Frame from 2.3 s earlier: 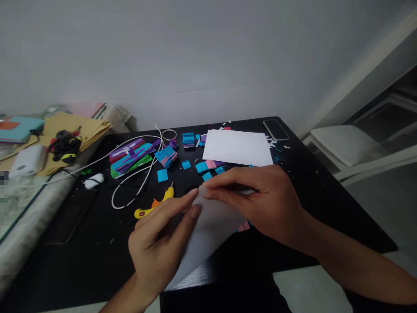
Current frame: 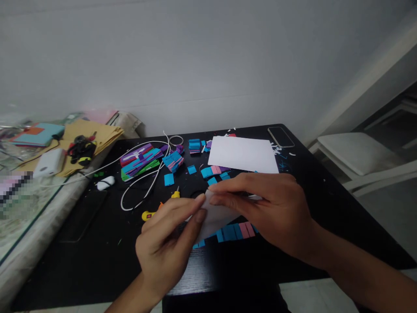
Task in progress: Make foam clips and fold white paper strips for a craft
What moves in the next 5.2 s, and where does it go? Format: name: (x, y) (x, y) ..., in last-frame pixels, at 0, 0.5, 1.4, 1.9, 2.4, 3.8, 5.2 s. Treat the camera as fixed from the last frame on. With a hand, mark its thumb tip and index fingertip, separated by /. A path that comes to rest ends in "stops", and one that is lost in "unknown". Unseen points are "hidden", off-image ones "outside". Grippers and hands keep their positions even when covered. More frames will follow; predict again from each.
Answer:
white paper sheet: (215, 219) (215, 218) (215, 216) (224, 220) (222, 211) (219, 208) (222, 205)
left hand: (198, 213)/(207, 200) (199, 212)/(208, 199) (202, 205)/(203, 191) (205, 198)/(209, 181) (207, 197)/(213, 186) (206, 199)/(211, 185) (205, 202)/(214, 179)
right hand: (214, 198)/(207, 196) (213, 198)/(206, 194) (211, 196)/(210, 190) (218, 187)/(214, 191) (220, 185)/(221, 186) (217, 183)/(218, 185) (219, 185)/(219, 173)

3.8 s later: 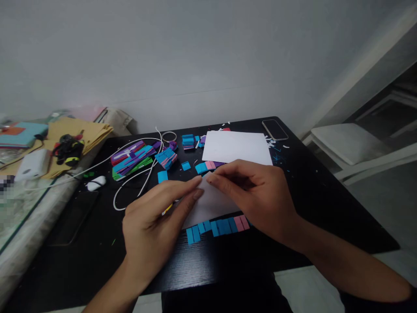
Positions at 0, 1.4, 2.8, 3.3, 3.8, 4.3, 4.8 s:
white paper sheet: (210, 204) (212, 201) (226, 237) (219, 227) (218, 223) (216, 222) (215, 222)
left hand: (197, 195)/(201, 181) (196, 199)/(203, 175) (201, 206)/(196, 190) (190, 206)/(188, 193) (193, 203)/(190, 192) (192, 203)/(188, 193) (190, 205)/(188, 197)
right hand: (207, 179)/(208, 181) (209, 181)/(209, 169) (203, 208)/(203, 212) (203, 194)/(205, 198) (205, 191)/(202, 195) (206, 189)/(203, 196) (207, 192)/(203, 183)

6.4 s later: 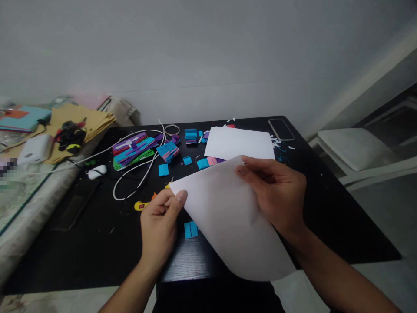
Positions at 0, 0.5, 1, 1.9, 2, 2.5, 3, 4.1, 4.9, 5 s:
white paper sheet: (231, 217) (223, 210) (242, 208) (214, 239) (218, 243) (215, 235) (216, 235) (215, 226) stops
left hand: (181, 191)/(185, 194) (181, 191)/(179, 204) (216, 246)/(236, 246) (200, 203)/(202, 189) (197, 203)/(199, 192) (193, 203)/(196, 188) (193, 203)/(196, 190) (194, 203)/(198, 190) stops
right hand: (236, 167)/(242, 157) (243, 172)/(248, 152) (264, 143)/(242, 151) (202, 205)/(203, 216) (202, 205)/(202, 213) (204, 197)/(197, 197) (206, 195)/(195, 194) (213, 197)/(207, 188) (216, 195)/(207, 186) (216, 196)/(207, 188)

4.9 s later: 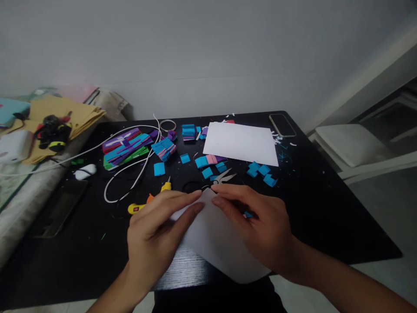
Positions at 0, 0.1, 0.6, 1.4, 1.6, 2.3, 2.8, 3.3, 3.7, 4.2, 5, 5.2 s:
white paper sheet: (218, 237) (219, 236) (220, 235) (222, 237) (222, 238) (226, 241) (228, 242) (231, 241) (234, 237) (226, 231) (227, 226) (232, 228)
left hand: (197, 208)/(201, 195) (197, 208)/(201, 195) (196, 209)/(201, 195) (197, 210)/(204, 197) (198, 209)/(204, 196) (201, 209)/(207, 197) (201, 208)/(209, 197) (208, 205)/(204, 185) (191, 203)/(181, 188) (181, 194)/(172, 191) (176, 192)/(171, 191) (178, 190)/(178, 200)
right hand: (219, 201)/(210, 192) (220, 201)/(209, 194) (221, 203)/(209, 196) (225, 204)/(211, 200) (224, 204)/(210, 199) (223, 205)/(213, 198) (223, 207)/(216, 202) (214, 197)/(212, 202) (230, 178)/(231, 184) (229, 179)/(229, 180) (233, 176)/(233, 179) (236, 174)/(237, 177)

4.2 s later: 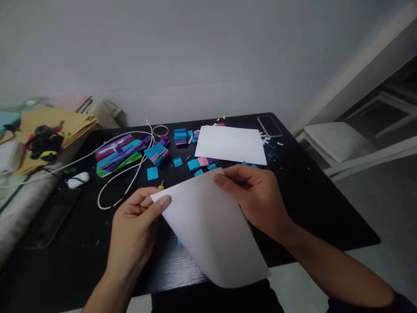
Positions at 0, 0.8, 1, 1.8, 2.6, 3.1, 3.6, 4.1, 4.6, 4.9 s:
white paper sheet: (212, 226) (212, 222) (217, 223) (215, 229) (222, 258) (218, 226) (232, 241) (216, 272) (218, 274) (217, 262)
blue foam clip: (180, 240) (180, 240) (180, 240) (180, 240) (180, 240) (180, 240) (180, 240) (180, 240) (180, 240) (180, 216)
blue foam clip: hidden hidden hidden hidden hidden hidden hidden (195, 223) (195, 223) (193, 214)
blue foam clip: hidden hidden hidden hidden hidden hidden hidden (209, 226) (209, 226) (210, 215)
blue foam clip: hidden hidden hidden hidden hidden hidden hidden (222, 220) (222, 220) (221, 210)
pink foam clip: hidden hidden hidden hidden hidden hidden hidden (233, 217) (233, 217) (232, 208)
left hand: (170, 195)/(163, 193) (165, 193)/(162, 193) (167, 191)/(168, 201) (166, 187)/(169, 193) (211, 188)/(202, 200) (191, 202)/(184, 217) (168, 283)/(194, 279) outside (206, 261)/(208, 239) (206, 245)/(204, 226)
right hand: (212, 178)/(213, 179) (217, 176)/(217, 178) (219, 173)/(221, 176) (223, 167)/(229, 178) (197, 189)/(202, 187) (227, 174)/(232, 179) (323, 216)/(280, 213) (233, 262)/(224, 261) (228, 259)/(219, 243) (226, 244)/(216, 226)

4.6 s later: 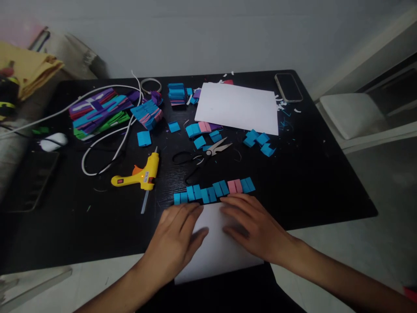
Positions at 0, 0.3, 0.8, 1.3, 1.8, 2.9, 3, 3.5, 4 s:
white paper sheet: (216, 239) (215, 228) (214, 212) (227, 175) (204, 201) (206, 214) stops
blue foam clip: (180, 199) (177, 185) (176, 181) (176, 177) stops
blue foam clip: (194, 192) (190, 183) (192, 168) (191, 170) stops
blue foam clip: (208, 195) (209, 185) (207, 173) stops
blue foam clip: (221, 189) (221, 181) (219, 170) stops
pink foam clip: (235, 186) (234, 179) (230, 164) (231, 166) stops
blue foam clip: (248, 184) (248, 181) (250, 173) (250, 176) stops
left hand: (204, 227)/(206, 208) (204, 213)/(202, 195) (202, 192)/(196, 183) (167, 206)/(188, 192) (190, 245)/(196, 231) (193, 254)/(199, 247) (194, 253)/(198, 248) (194, 253)/(200, 244) (192, 248)/(204, 235)
right hand: (226, 226)/(218, 212) (225, 212)/(215, 196) (223, 193)/(217, 185) (284, 188)/(256, 192) (230, 239)/(225, 221) (224, 251)/(222, 242) (217, 246)/(215, 232) (225, 197)/(222, 182) (226, 199)/(222, 184)

